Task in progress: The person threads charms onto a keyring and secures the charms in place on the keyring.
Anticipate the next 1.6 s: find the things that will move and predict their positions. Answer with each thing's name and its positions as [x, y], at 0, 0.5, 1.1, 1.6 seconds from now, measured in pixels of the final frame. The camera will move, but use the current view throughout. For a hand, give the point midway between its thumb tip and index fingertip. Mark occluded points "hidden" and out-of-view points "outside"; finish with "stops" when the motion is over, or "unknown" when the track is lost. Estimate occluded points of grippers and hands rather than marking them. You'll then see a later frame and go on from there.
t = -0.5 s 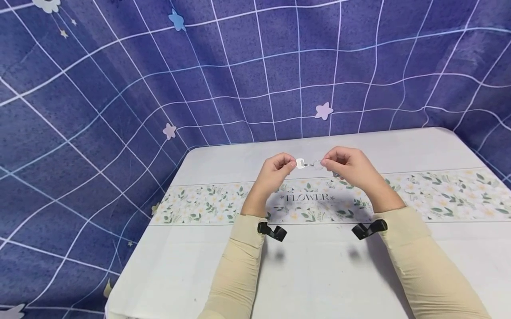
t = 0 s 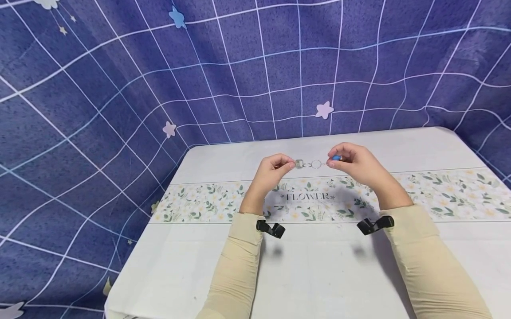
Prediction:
metal keyring with silver and blue charms: [316, 163] [314, 168] [313, 180] [313, 183]
left hand: [289, 164] [289, 168] [289, 178] [291, 182]
right hand: [324, 160] [321, 167] [320, 175] [319, 179]

